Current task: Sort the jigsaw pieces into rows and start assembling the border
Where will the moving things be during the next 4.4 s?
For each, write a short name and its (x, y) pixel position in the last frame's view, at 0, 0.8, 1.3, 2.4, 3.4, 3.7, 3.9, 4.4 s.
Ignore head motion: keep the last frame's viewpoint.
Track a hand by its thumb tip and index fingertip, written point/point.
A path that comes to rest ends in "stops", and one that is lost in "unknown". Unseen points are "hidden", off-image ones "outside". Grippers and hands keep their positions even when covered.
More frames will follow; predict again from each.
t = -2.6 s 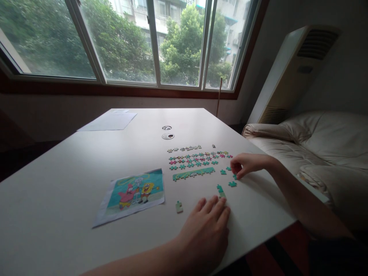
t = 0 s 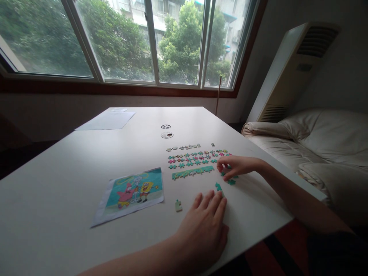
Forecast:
teal jigsaw edge piece: (223, 174) (217, 180) (216, 181) (218, 182) stops
teal jigsaw edge piece: (227, 166) hidden hidden (228, 168) (216, 175) stops
right hand: (225, 181)/(222, 174) (217, 182)/(212, 179) (215, 183)/(214, 180) (232, 172)/(231, 168) (216, 174)/(210, 169) (216, 174)/(211, 172) (218, 174)/(215, 172) (219, 181)/(219, 176)

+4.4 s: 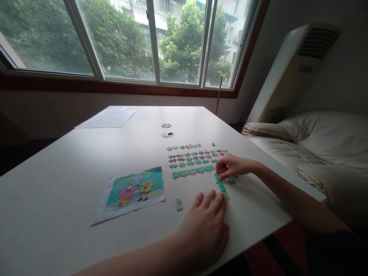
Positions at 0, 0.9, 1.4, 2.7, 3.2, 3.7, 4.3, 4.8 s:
pale green jigsaw corner piece: (179, 205) (179, 205) (179, 205) (178, 202) (189, 200) (191, 197) (197, 199) (197, 199)
left hand: (231, 228)/(230, 202) (232, 223)/(231, 198) (233, 225)/(231, 199) (191, 233)/(197, 213) (186, 234)/(198, 216) (186, 239)/(201, 212) (190, 241)/(204, 216) (190, 243)/(205, 216)
right hand: (219, 181)/(219, 176) (217, 177)/(216, 172) (216, 173)/(216, 171) (243, 170)/(239, 168) (241, 168)/(239, 167) (239, 180)/(235, 173) (236, 182)/(234, 178) (234, 180)/(229, 175)

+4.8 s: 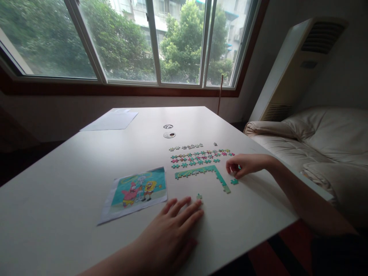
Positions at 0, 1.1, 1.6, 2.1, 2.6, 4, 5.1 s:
teal jigsaw piece: (232, 173) (207, 183) (208, 184) (202, 195) (201, 197) (197, 194) (200, 196)
teal jigsaw piece: (235, 182) hidden hidden hidden hidden (233, 182) (201, 186)
right hand: (236, 179)/(231, 175) (209, 187)/(205, 186) (209, 190)/(209, 184) (201, 196)/(203, 193) (201, 197)/(201, 194) (238, 185)/(236, 181) (201, 186)/(201, 182)

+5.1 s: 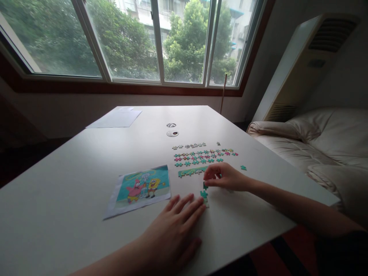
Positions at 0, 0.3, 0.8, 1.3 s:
right hand: (205, 185)/(205, 181) (201, 186)/(201, 183) (203, 182)/(203, 178) (246, 171)/(243, 166)

